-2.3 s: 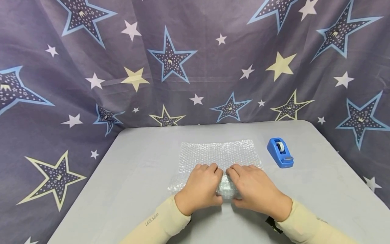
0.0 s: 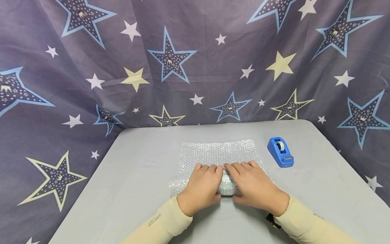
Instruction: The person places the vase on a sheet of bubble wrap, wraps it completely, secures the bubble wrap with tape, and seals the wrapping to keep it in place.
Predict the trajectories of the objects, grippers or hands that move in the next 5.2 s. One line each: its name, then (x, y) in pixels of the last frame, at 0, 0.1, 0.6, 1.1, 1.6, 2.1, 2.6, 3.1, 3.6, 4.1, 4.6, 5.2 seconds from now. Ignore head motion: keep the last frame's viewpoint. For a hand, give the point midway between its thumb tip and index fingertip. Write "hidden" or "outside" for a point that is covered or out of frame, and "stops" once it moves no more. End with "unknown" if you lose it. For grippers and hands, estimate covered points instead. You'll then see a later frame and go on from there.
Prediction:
right hand: (224, 180) (224, 180) (225, 180) (226, 184) (228, 187) (227, 188) (226, 186) (226, 184) stops

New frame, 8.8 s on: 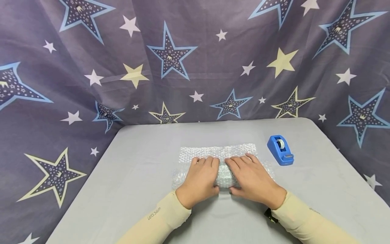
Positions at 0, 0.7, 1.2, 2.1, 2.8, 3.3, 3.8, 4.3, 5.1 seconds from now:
vase in clear bubble wrap: (224, 175) (225, 181) (225, 184) (225, 182) (226, 181) (226, 179) (226, 178) stops
left hand: (210, 174) (211, 182) (211, 186) (213, 184) (213, 180) (212, 180) (213, 180) (213, 178) (214, 173)

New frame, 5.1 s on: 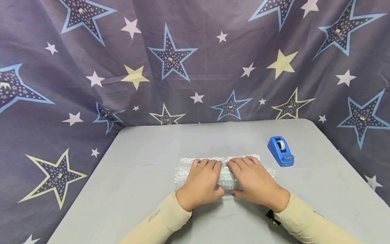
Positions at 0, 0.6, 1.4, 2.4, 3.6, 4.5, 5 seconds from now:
left hand: (214, 174) (212, 175) (212, 174) (213, 184) (216, 178) stops

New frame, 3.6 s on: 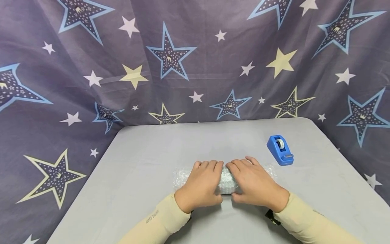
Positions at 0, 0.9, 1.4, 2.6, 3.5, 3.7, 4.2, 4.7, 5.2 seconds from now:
left hand: (215, 177) (214, 178) (214, 177) (213, 174) (211, 179) (211, 182) (211, 185) (211, 179) (211, 178)

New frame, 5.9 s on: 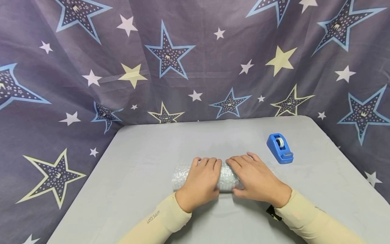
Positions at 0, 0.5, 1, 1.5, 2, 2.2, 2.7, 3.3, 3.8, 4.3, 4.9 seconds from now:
left hand: (213, 174) (212, 173) (211, 173) (212, 182) (213, 182) (213, 180) (213, 177) stops

